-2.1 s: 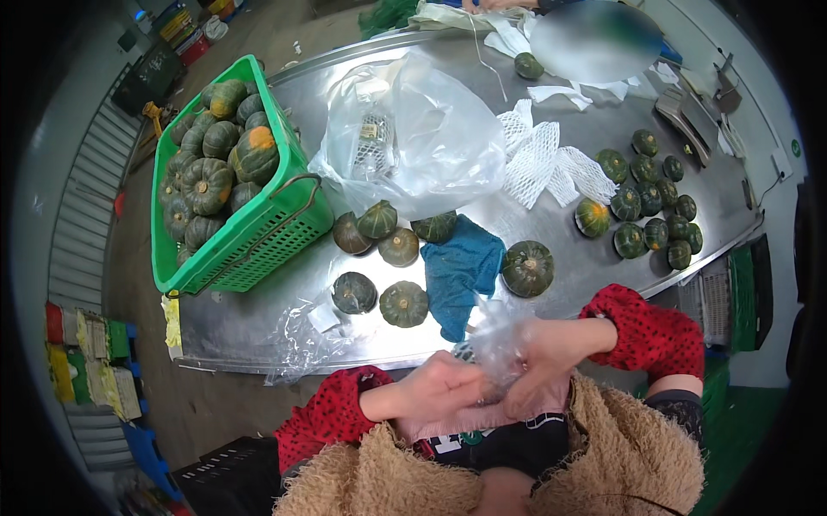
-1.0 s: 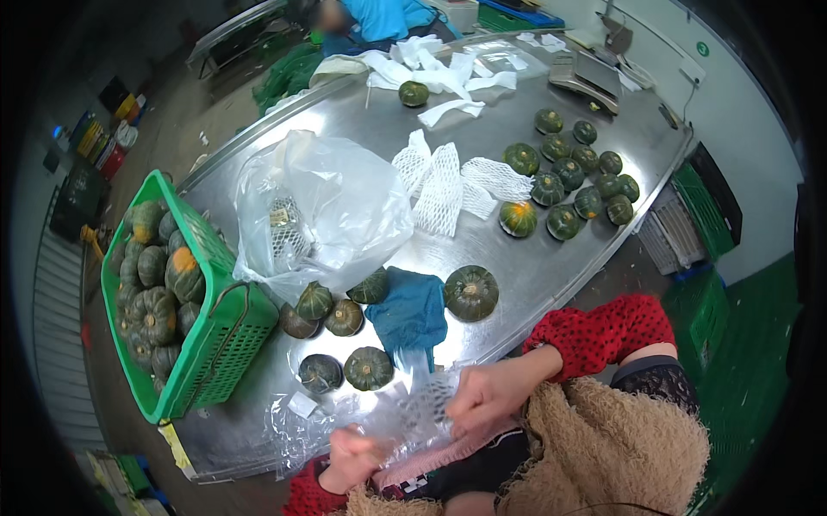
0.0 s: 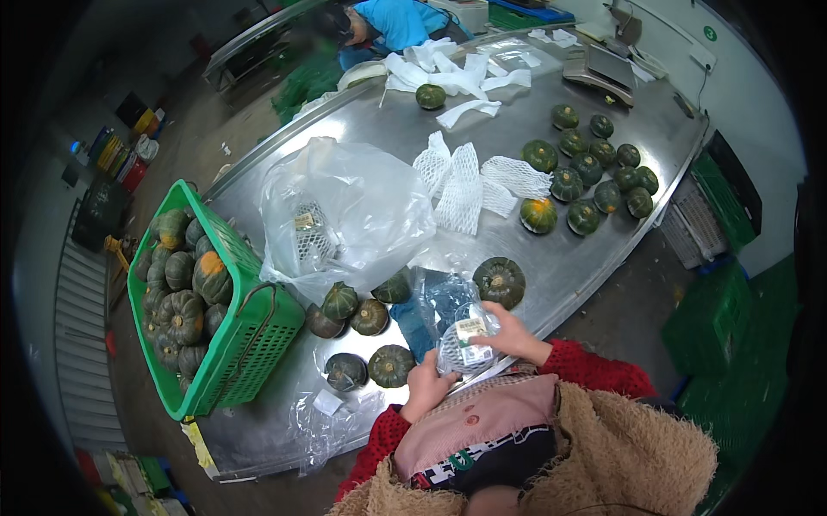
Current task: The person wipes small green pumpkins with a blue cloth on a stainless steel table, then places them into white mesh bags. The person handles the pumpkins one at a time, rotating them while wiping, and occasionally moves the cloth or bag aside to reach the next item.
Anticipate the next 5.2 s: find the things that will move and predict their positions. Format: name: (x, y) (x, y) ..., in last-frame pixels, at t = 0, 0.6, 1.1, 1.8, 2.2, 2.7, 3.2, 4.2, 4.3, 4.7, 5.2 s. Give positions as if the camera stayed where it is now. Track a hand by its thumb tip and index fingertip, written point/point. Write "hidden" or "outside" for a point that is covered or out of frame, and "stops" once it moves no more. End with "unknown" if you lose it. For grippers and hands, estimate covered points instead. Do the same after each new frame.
small clear plastic bag: (459, 325) (443, 300) (454, 282) (379, 282) (337, 225) (275, 234) (308, 417) (280, 404) stops
white foam net sleeve: (468, 348) (453, 306) (449, 290) (402, 289) (400, 267) (376, 337) (398, 353) (516, 192) stops
small green pumpkin with orange patch: (468, 351) (453, 309) (449, 293) (405, 291) (396, 286) hidden hidden (398, 328) stops
small clear plastic bag: (308, 219) (308, 219) (308, 219) (308, 219) (308, 219) (308, 219) (308, 219) (314, 208) (309, 203) (331, 196) (416, 354)
white foam net sleeve: (308, 219) (308, 219) (308, 219) (308, 219) (308, 219) (308, 219) (308, 219) (314, 208) (312, 208) (336, 202) (439, 363)
small green and orange pumpkin: hidden hidden hidden hidden hidden hidden hidden hidden hidden (338, 204) (439, 363)
left hand: (456, 371)/(439, 351) (407, 329)/(388, 315) (394, 306)/(398, 312) (274, 242)/(266, 270) (158, 248)/(174, 262) (340, 292)/(275, 236) (295, 431)/(287, 429) (315, 399)/(293, 398) (321, 402)/(303, 401) (344, 343)/(315, 332) (408, 343)/(409, 334)
right hand: (475, 340)/(486, 300) (473, 286)/(482, 294) (508, 238)/(511, 250) (477, 188)/(482, 199) (467, 171)/(476, 187) (310, 231)/(321, 248) (398, 337)/(377, 331) (311, 216)/(311, 199) (305, 207)/(307, 190) (311, 181)/(311, 181) (416, 333)/(400, 313)

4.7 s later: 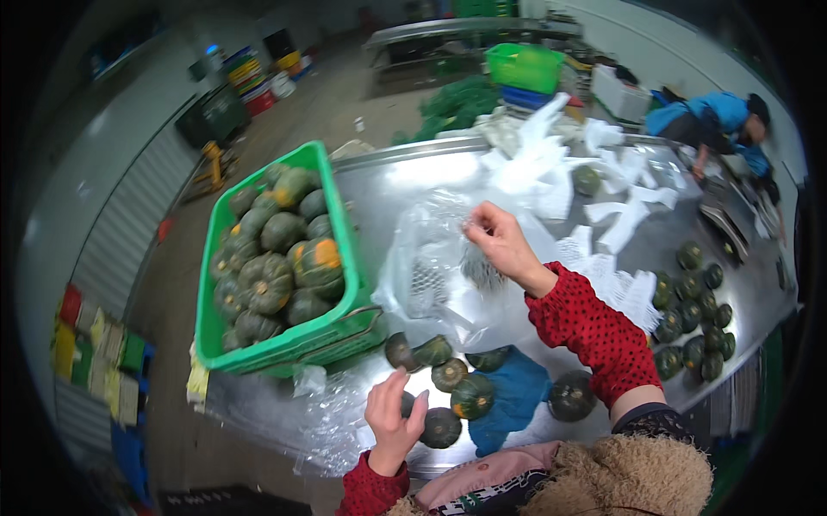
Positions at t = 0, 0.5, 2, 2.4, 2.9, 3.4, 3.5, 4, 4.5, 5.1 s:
small clear plastic bag: (481, 255) (494, 440) (506, 510) (516, 423) (529, 409) (536, 406) (534, 404) (552, 413) (628, 425) (574, 390)
white foam net sleeve: (483, 264) (504, 452) (503, 500) (512, 452) (527, 438) (524, 430) (523, 421) (539, 412) (625, 432) (580, 492)
small green and orange pumpkin: (483, 267) (501, 451) (505, 503) (512, 453) (526, 439) (523, 431) (522, 423) (539, 413) (621, 439) (581, 495)
left hand: (424, 396)/(404, 376) (481, 420)/(485, 412) outside/(457, 511) (449, 411)/(451, 415) (508, 457)/(492, 441) (504, 434)/(499, 440) (497, 426)/(493, 432) (481, 409)/(478, 408) (487, 375)/(480, 372) (468, 334)/(453, 284)
right hand: (467, 230)/(467, 231) (500, 421)/(493, 395) (560, 497)/(568, 490) (572, 400)/(573, 390) (543, 446)/(571, 415) (561, 433)/(561, 428) (565, 429)/(565, 422) (609, 394)/(606, 385) (727, 331)/(720, 313) (698, 338)/(688, 314)

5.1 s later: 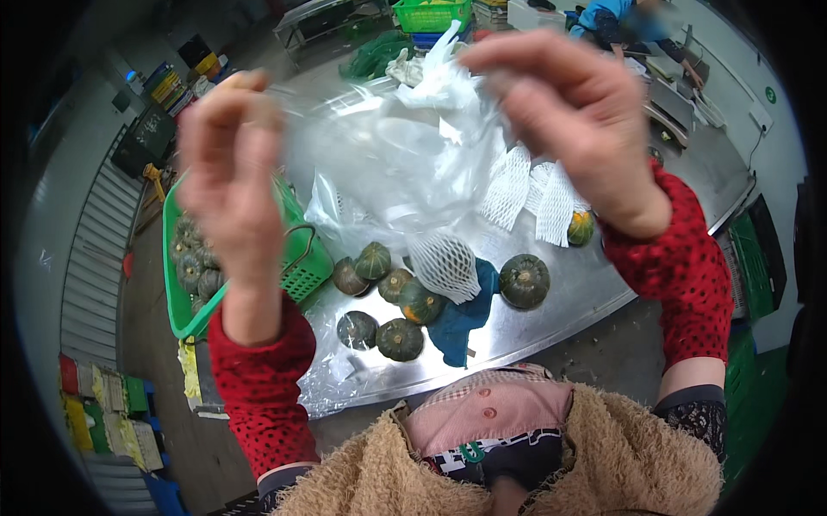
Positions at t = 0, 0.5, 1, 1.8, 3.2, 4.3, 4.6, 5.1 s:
small clear plastic bag: (388, 155) (284, 316) (292, 329) (270, 341) stops
white foam net sleeve: (445, 266) (517, 204) (509, 209) (437, 276) (457, 335) stops
small green and orange pumpkin: (445, 266) hidden hidden (442, 284) (457, 286) stops
small clear plastic bag with label: (357, 203) (357, 203) (357, 203) (357, 203) (463, 309) (392, 339) (408, 331) (435, 339)
white foam net sleeve: (357, 203) (357, 203) (357, 203) (357, 203) (462, 331) (386, 350) (416, 359) (435, 354)
small green pumpkin: hidden hidden hidden (351, 191) (458, 327) (378, 348) (412, 356) (431, 353)
left hand: (278, 118)/(263, 93) (246, 362)/(240, 359) (285, 383)/(279, 381) (389, 286)/(375, 271) (447, 312)/(447, 314) (365, 370)/(350, 398) (338, 328)/(347, 332) (428, 387)/(405, 368)
right hand: (495, 84)/(457, 62) (520, 220)/(527, 199) (502, 221)/(511, 200) (449, 273)/(445, 256) (464, 280)/(458, 277) (506, 353)/(497, 314) (444, 344)/(430, 323) (469, 341)/(473, 332)

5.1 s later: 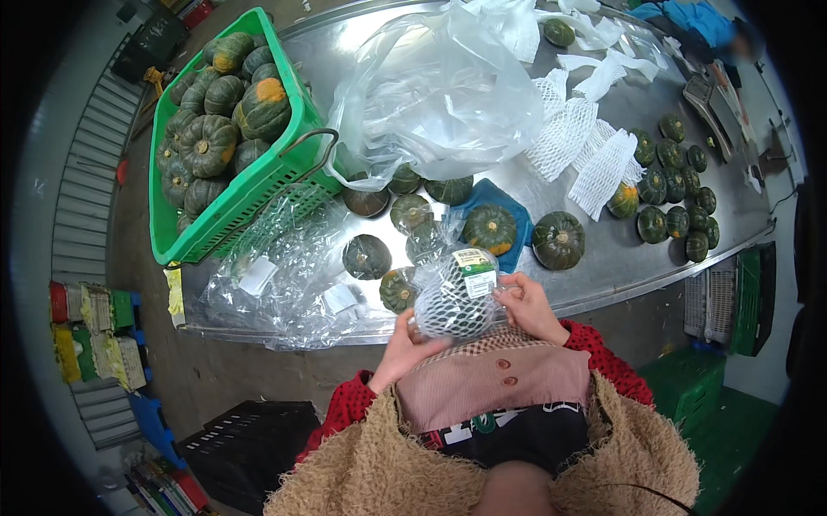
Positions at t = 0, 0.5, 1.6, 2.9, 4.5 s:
small clear plastic bag with label: (455, 284) (459, 250) (592, 62) (615, 92) (551, 114)
white foam net sleeve: (452, 301) (448, 249) (584, 72) (597, 101) (489, 216)
small green pumpkin: (452, 301) (441, 247) (569, 72) (573, 103) hidden
left hand: (439, 336)/(415, 308) (391, 244)/(382, 223) outside (582, 15)/(585, 17) (493, 117)/(462, 18)
right hand: (493, 293)/(496, 283) (523, 214)/(523, 197) (659, 83)/(655, 76) (683, 96)/(680, 89) (638, 108)/(636, 97)

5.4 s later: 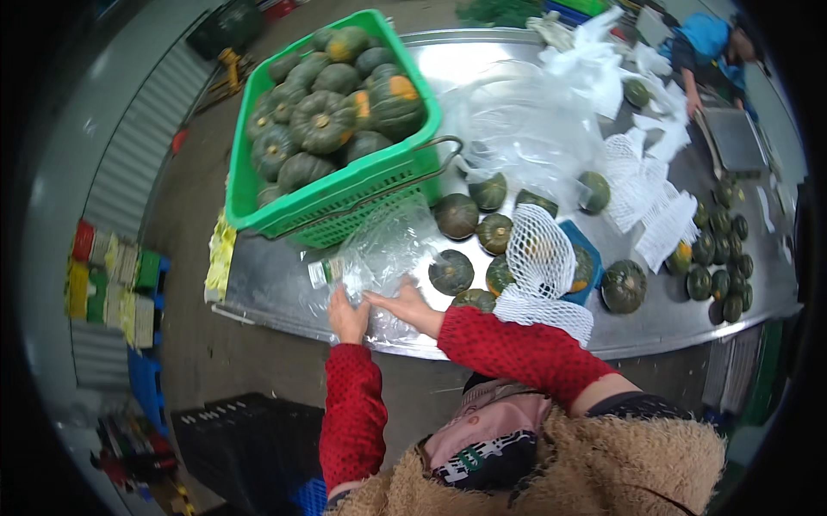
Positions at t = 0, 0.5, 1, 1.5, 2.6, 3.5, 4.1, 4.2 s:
small clear plastic bag: (368, 277) (399, 305) (674, 405) (701, 406) hidden hidden hidden hidden
small clear plastic bag: (375, 264) (401, 290) (678, 402) (703, 405) hidden hidden hidden hidden
small clear plastic bag with label: (372, 252) (395, 281) (678, 402) (704, 403) hidden hidden hidden hidden
crumpled clear plastic bag with white label: (388, 310) (408, 343) (649, 409) (685, 409) hidden hidden hidden hidden
left hand: (365, 303)/(340, 285) (430, 361)/(408, 341) (636, 434)/(655, 387) (680, 420)/(694, 392) (688, 324)/(684, 306) (362, 377)/(334, 377) (282, 294)/(276, 286) (292, 277)/(286, 271)
right hand: (365, 298)/(407, 273) (415, 317)/(406, 305) (661, 413)/(663, 401) (682, 412)/(685, 402) (665, 347)/(659, 348) outside outside outside

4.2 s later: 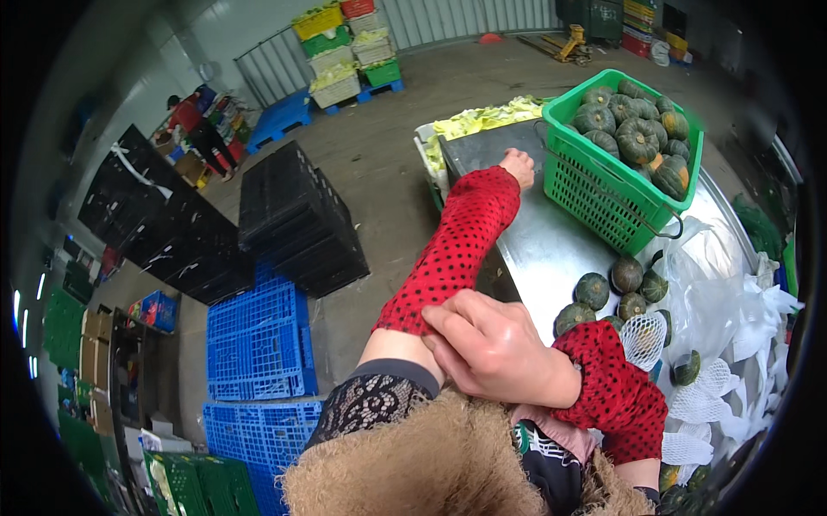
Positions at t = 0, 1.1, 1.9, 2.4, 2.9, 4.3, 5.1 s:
large translucent plastic bag: (704, 286) (704, 286) (704, 286) (704, 286) (704, 286) (695, 288) (698, 361)
left hand: (523, 179)/(523, 174) outside (645, 486)/(669, 467) outside (540, 475)/(562, 489) (657, 370)/(650, 369) (645, 380)/(686, 329)
right hand: (443, 337)/(442, 321) (395, 311)/(387, 297) unknown

